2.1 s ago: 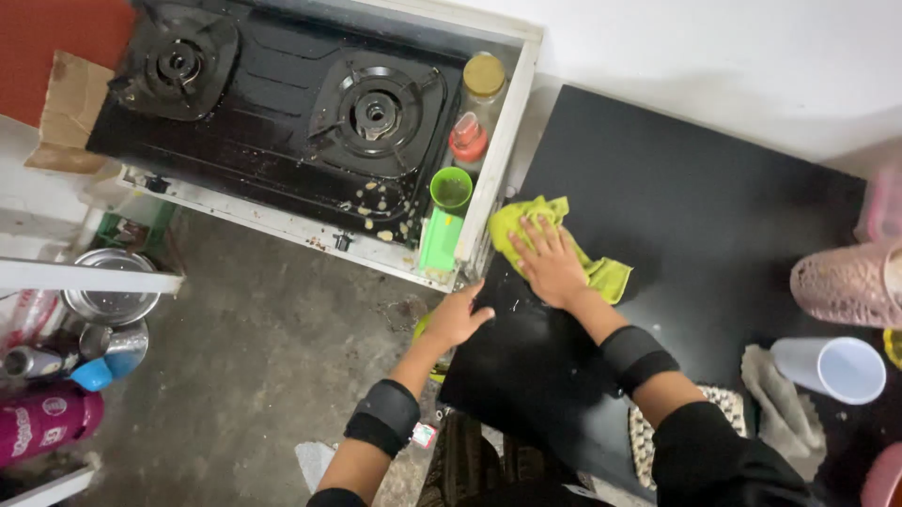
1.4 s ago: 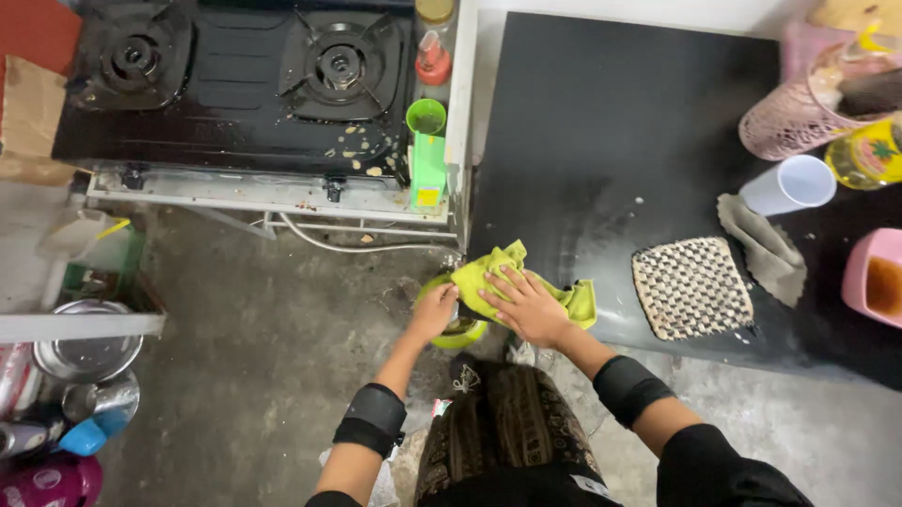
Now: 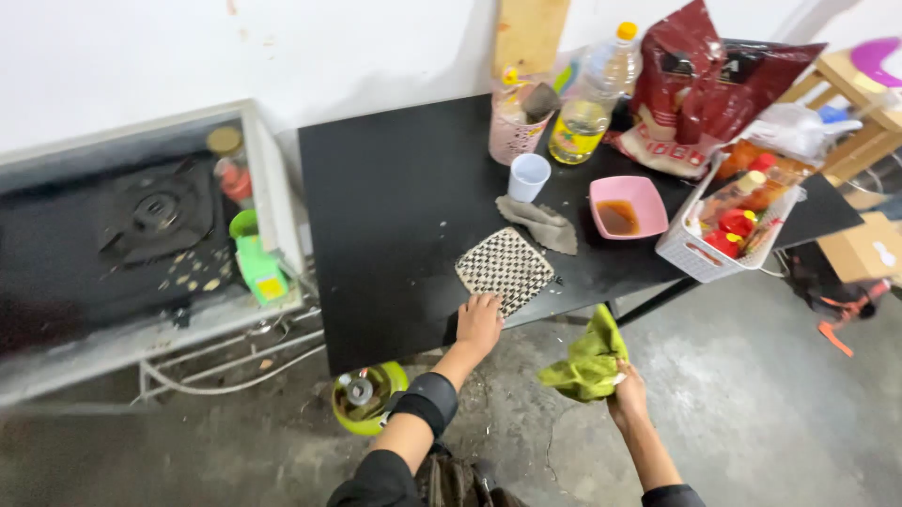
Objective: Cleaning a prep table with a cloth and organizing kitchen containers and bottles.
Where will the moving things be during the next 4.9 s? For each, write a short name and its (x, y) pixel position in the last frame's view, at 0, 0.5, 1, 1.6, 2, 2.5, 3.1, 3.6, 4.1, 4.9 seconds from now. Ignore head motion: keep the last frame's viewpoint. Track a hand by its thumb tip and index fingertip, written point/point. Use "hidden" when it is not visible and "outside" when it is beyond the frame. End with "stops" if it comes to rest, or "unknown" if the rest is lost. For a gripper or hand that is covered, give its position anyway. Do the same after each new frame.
yellow-green cleaning cloth: (589, 363) (603, 294) (477, 296) (482, 224) (415, 259) (386, 372) (388, 307) (268, 417) (435, 286) (406, 281)
black-and-white woven pot holder: (503, 270) (451, 271) (338, 261) (340, 259) (326, 258) (331, 260) (321, 269) (297, 286) (310, 280) (316, 276)
left hand: (503, 322)/(502, 300) (445, 301)/(444, 299) (345, 303)/(336, 290) (343, 296)/(333, 288) (331, 290)/(320, 287) (337, 292)/(325, 286) (308, 296)/(311, 285) (237, 360)/(239, 349) (343, 316)/(338, 297) (350, 303)/(349, 280)
right hand: (619, 357)/(609, 351) (611, 296)/(619, 287) (467, 320)/(455, 294) (480, 236)/(481, 216) (400, 280)/(389, 262) (407, 382)/(380, 377) (390, 342)/(383, 319) (283, 410)/(261, 401) (444, 293)/(441, 274) (400, 300)/(390, 294)

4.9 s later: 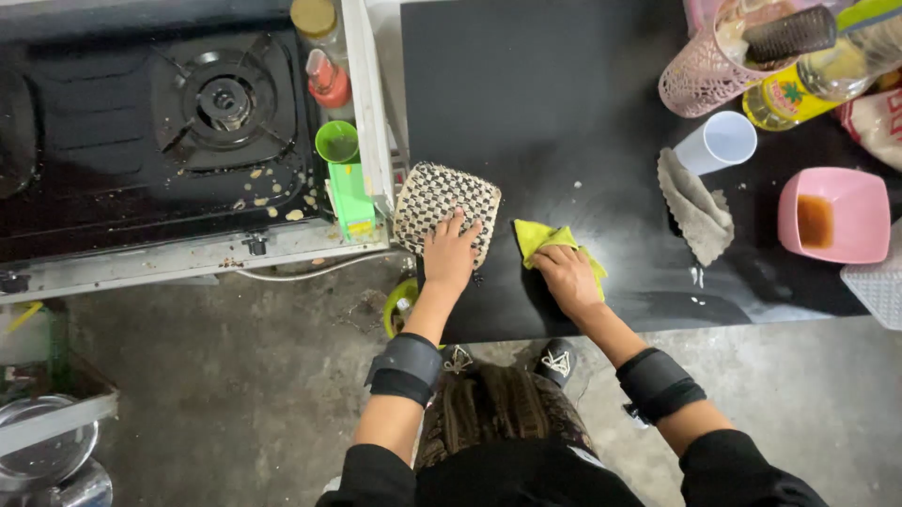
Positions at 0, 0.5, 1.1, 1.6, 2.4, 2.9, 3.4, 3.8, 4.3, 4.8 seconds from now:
yellow-green cleaning cloth: (557, 251) (553, 251) (558, 293) (596, 193) (597, 199) (580, 209) (562, 194) (533, 321) (621, 284) (670, 288)
black-and-white woven pot holder: (445, 213) (446, 215) (449, 216) (453, 219) (459, 213) (457, 214) (456, 215) (459, 212) (475, 217) (488, 220)
left hand: (475, 251)/(479, 223) (477, 251)/(480, 222) (479, 251)/(482, 223) (481, 254)/(486, 225) (486, 254)/(491, 224) (484, 256)/(488, 225) (483, 256)/(487, 228) (489, 250)/(492, 220) (502, 258)/(505, 228) (510, 258)/(513, 230)
right hand: (544, 271)/(533, 260) (539, 267)/(530, 259) (546, 324)/(539, 307) (586, 203)/(577, 192) (585, 208)/(575, 200) (573, 236)/(566, 212) (550, 213)/(539, 190) (529, 346)/(509, 319) (612, 305)/(613, 281) (638, 297)/(645, 268)

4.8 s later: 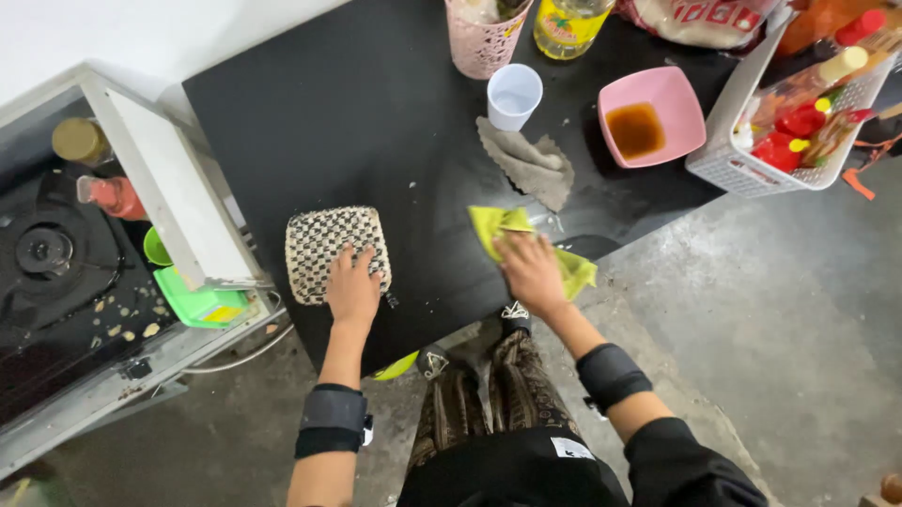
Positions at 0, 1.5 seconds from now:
yellow-green cleaning cloth: (526, 246) (576, 205)
left hand: (380, 277)/(370, 251) (502, 262)/(478, 210)
right hand: (503, 266)/(496, 238) (578, 226)/(572, 219)

